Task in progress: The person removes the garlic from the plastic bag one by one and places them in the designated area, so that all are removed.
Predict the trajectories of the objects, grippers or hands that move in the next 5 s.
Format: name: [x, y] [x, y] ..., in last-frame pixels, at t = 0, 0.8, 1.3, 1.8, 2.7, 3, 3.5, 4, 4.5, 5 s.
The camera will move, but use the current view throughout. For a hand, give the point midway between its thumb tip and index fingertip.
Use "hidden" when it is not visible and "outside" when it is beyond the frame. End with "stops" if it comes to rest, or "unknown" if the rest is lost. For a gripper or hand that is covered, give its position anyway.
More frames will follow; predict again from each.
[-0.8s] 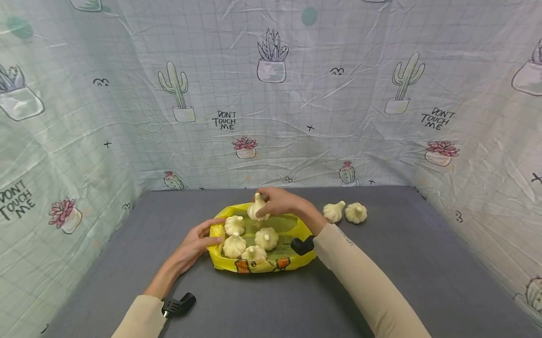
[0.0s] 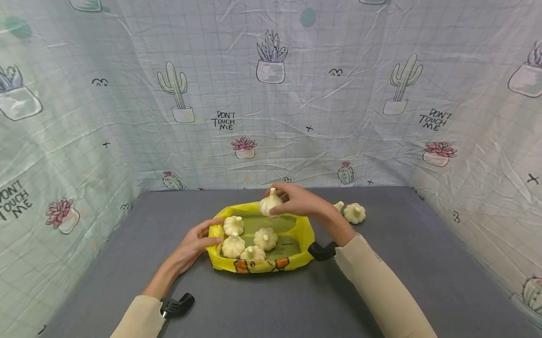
white garlic bulb: [271, 205] [297, 215] [309, 217] [327, 210] [355, 197] [362, 195] [374, 193] [380, 197] [380, 203] [379, 207]
right hand: [265, 206] [293, 214] [305, 217] [323, 209] [352, 194] [359, 192] [371, 190] [376, 195] [377, 202] [381, 204]

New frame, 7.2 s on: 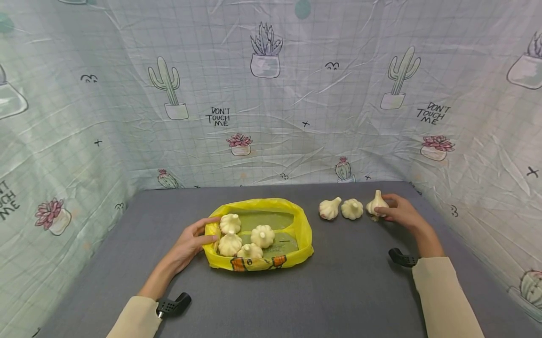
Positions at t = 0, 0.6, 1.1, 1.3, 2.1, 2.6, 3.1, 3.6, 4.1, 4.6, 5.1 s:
right hand: [378, 203] [378, 203] [379, 203] [378, 203] [379, 202] [379, 202] [383, 197] [377, 185] [359, 182] [341, 186] [324, 192]

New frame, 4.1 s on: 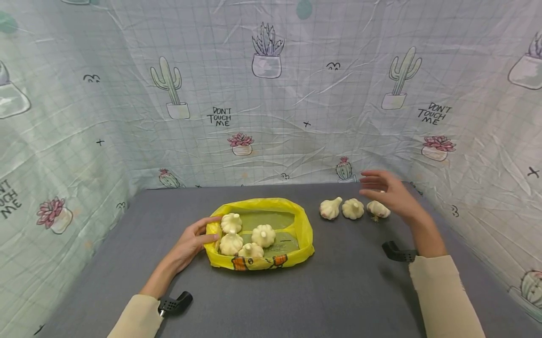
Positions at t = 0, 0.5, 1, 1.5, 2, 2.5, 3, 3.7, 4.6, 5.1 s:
white garlic bulb: [264, 236] [264, 236] [264, 236] [264, 236] [264, 236] [264, 236] [264, 236] [263, 237] [262, 223] [269, 218]
right hand: [360, 182] [342, 185] [326, 192] [297, 201] [273, 210] [262, 219] [259, 233] [257, 239] [255, 227] [263, 223]

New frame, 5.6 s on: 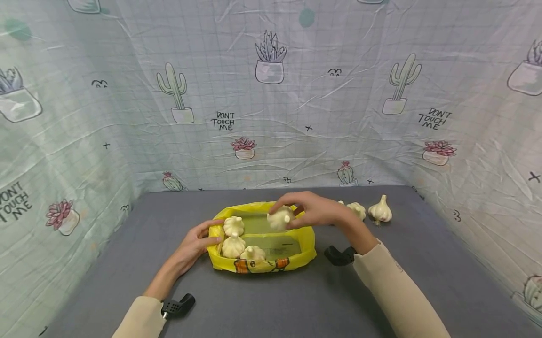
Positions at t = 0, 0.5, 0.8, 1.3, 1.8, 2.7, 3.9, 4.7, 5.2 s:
white garlic bulb: [280, 219] [299, 221] [312, 222] [324, 221] [335, 213] [363, 200] [398, 196] [406, 205] [405, 209]
right hand: [276, 223] [294, 224] [307, 224] [320, 223] [332, 215] [361, 200] [396, 192] [402, 200] [406, 205]

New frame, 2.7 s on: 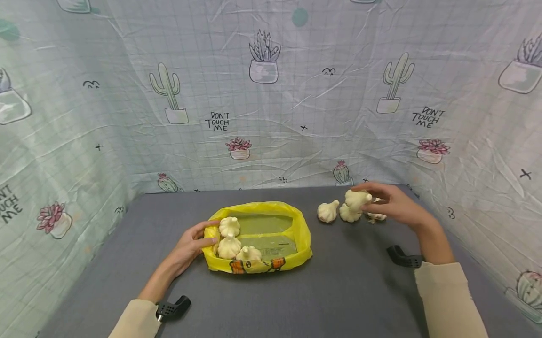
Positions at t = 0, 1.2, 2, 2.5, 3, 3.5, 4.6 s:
white garlic bulb: [357, 199] [392, 195] [401, 203] [400, 208] stops
right hand: [356, 199] [391, 191] [397, 199] [400, 203] stops

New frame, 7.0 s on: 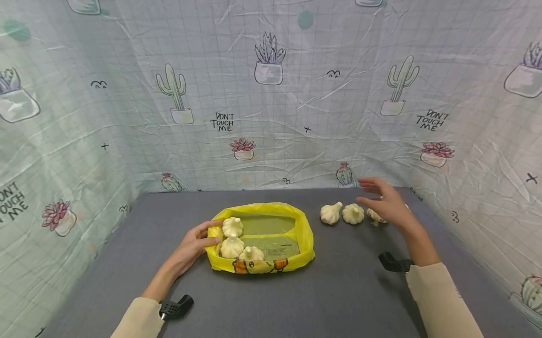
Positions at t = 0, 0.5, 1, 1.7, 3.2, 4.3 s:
right hand: [356, 189] [340, 194] [316, 202] [267, 222] [243, 259] [246, 246]

